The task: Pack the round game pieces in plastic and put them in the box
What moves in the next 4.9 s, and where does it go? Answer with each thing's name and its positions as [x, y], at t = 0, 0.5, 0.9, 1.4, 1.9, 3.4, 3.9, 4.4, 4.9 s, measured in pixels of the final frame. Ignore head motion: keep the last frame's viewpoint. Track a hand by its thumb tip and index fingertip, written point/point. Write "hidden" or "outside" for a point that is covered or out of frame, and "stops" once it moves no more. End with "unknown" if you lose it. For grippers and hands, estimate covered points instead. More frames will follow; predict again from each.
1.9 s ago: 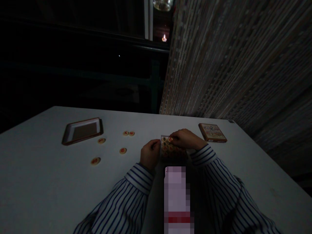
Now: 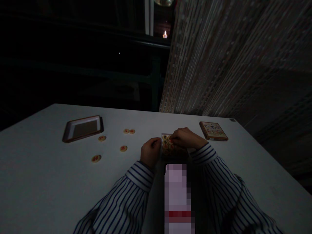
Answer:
left hand: [160, 141]/[161, 140] [161, 141]/[161, 140] [161, 141]/[161, 140] [160, 141]/[161, 140] [161, 143]/[163, 142] [164, 159]/[166, 148] [163, 159]/[166, 148] [163, 158]/[166, 148] [156, 152]/[156, 146]
right hand: [173, 141]/[171, 141] [173, 141]/[171, 141] [173, 141]/[171, 141] [176, 136]/[172, 136] [179, 133]/[176, 132] [188, 158]/[184, 148] [189, 158]/[184, 148] [189, 158]/[183, 148] [190, 152]/[188, 148]

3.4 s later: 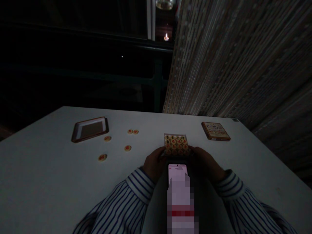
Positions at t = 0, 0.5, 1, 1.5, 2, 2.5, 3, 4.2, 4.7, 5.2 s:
round wooden game piece with red character: [128, 148] [128, 148] [128, 148] [128, 148] [128, 148] [128, 148] [129, 149] [127, 146] [129, 149] [137, 146]
left hand: [166, 158]/[168, 147] [166, 158]/[169, 147] [166, 157]/[169, 147] [159, 151]/[159, 145] [138, 147]/[138, 144] [130, 150]/[128, 143] [129, 153]/[128, 144] [130, 147]/[127, 141] [134, 151]/[131, 146] [142, 149]/[138, 144]
right hand: [191, 158]/[186, 148] [191, 157]/[186, 148] [192, 158]/[186, 147] [193, 151]/[190, 148] [189, 146]/[186, 146] [153, 137]/[151, 137] [133, 145]/[134, 148] [133, 145]/[127, 145] [140, 143]/[134, 143] [155, 136]/[149, 134]

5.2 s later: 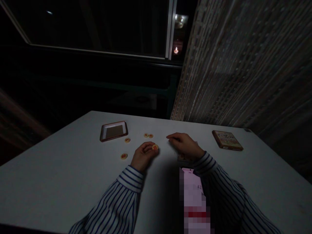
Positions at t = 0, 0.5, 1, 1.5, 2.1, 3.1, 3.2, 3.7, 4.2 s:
round wooden game piece with red character: [155, 148] [170, 142] [173, 139] [172, 141] [174, 141] [176, 142] stops
left hand: [160, 150]/[155, 146] [174, 145]/[170, 140] [178, 141]/[172, 138] [176, 142]/[172, 140] [177, 142]/[172, 141] [176, 141]/[175, 139] stops
right hand: [171, 140]/[165, 138] [180, 135]/[175, 133] [185, 133]/[179, 131] [181, 134]/[177, 133] [182, 137]/[179, 136] [180, 139]/[176, 140] [179, 139]/[176, 140] [179, 141]/[177, 142] [180, 139]/[177, 140]

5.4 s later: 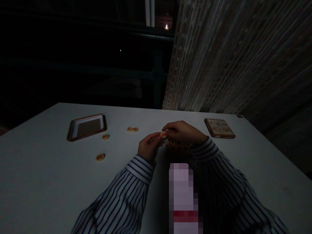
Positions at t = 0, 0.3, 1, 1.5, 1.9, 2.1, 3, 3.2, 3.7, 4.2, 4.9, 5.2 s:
round wooden game piece with red character: [163, 135] [163, 135] [164, 136] [168, 134] [169, 135] [170, 137] [169, 138] [169, 138] [170, 138] [170, 137] hidden hidden
left hand: [163, 137]/[161, 134] [163, 137]/[161, 135] [163, 137]/[162, 135] [162, 136]/[160, 136] [162, 136]/[160, 136] [162, 136]/[160, 137] [162, 136]/[160, 137] [162, 137]/[160, 137] [162, 137]/[160, 137] [162, 137]/[160, 137] [158, 135]/[156, 135] [144, 130]/[143, 130]
right hand: [166, 134]/[162, 133] [166, 135]/[163, 134] [164, 138]/[162, 135] [170, 136]/[167, 132] [170, 137]/[169, 134] [170, 137]/[169, 135] [171, 138]/[170, 138] [172, 138]/[170, 137] [173, 138]/[170, 138] [173, 135]/[170, 135] [173, 125]/[170, 125] [172, 124]/[170, 124]

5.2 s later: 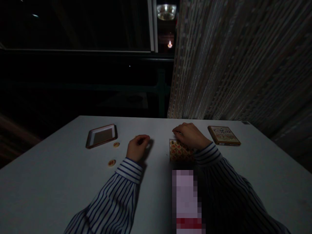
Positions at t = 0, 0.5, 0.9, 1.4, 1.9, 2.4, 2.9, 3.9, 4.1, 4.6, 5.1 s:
round wooden game piece with red character: [142, 137] [142, 137] [142, 137] [142, 138] [141, 137] [142, 135] [147, 133] [161, 135] [163, 137] [167, 140] [168, 141]
left hand: [150, 138]/[149, 138] [140, 143]/[139, 137] [141, 142]/[141, 136] [142, 140]/[143, 137] [142, 138]/[143, 136] [143, 135]/[144, 133] [148, 134]/[149, 131] [162, 138]/[163, 132] [164, 139]/[165, 134] [168, 143]/[168, 136] [168, 143]/[168, 139]
right hand: [175, 132]/[173, 132] [160, 134]/[158, 134] [150, 136]/[147, 137] [148, 137]/[146, 139] [148, 137]/[144, 138] [150, 136]/[144, 135] [156, 134]/[148, 132] [171, 136]/[162, 134] [172, 136]/[164, 135] [171, 139]/[168, 140] [171, 140]/[169, 141]

